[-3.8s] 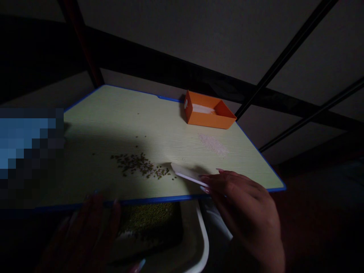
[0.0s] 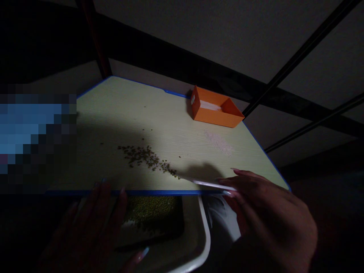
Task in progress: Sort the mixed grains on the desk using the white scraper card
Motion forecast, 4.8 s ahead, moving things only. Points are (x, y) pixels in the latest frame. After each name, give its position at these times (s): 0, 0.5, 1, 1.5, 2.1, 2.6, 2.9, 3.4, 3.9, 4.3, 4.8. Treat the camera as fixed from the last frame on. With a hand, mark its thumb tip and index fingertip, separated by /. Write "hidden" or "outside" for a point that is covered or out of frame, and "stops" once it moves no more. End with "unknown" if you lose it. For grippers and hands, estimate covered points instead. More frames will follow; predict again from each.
white scraper card: (209, 184) (208, 182) (203, 180) (207, 186) (202, 183) (205, 189) (204, 188) (202, 181) (202, 176) (200, 173) (200, 179)
right hand: (231, 190)/(222, 181) (227, 191)/(222, 183) (226, 187)/(217, 182) (230, 195)/(220, 187) (225, 191)/(217, 186) (229, 197)/(220, 188) (230, 194)/(218, 186) (225, 191)/(220, 183) (224, 189)/(217, 185) (222, 186)/(215, 184) (223, 190)/(215, 186)

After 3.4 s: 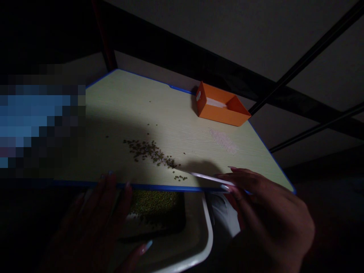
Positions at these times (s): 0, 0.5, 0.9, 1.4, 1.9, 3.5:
white scraper card: (207, 177) (207, 172) (205, 170) (206, 175) (206, 177) (209, 172)
left hand: (138, 237)/(131, 192) (146, 243)/(132, 193) (145, 246)/(131, 195) (141, 242)/(131, 195) (146, 243)/(131, 193) (148, 242)/(132, 191)
right hand: (230, 189)/(227, 181) (230, 187)/(223, 183) (228, 183)/(221, 181) (229, 188)/(221, 183) (229, 188)/(222, 180) (232, 169)/(232, 159)

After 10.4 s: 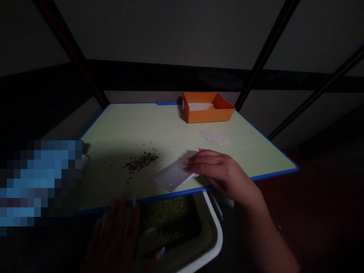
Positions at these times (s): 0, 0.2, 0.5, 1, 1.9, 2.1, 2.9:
white scraper card: (177, 172) (180, 167) (195, 161) (191, 196) (201, 183) (198, 187) (197, 186)
right hand: (197, 172)/(183, 176) (202, 165)/(188, 168) (218, 162)/(207, 160) (222, 199)/(202, 194) (228, 187)/(211, 186) (228, 191)/(208, 190) (227, 191)/(206, 189)

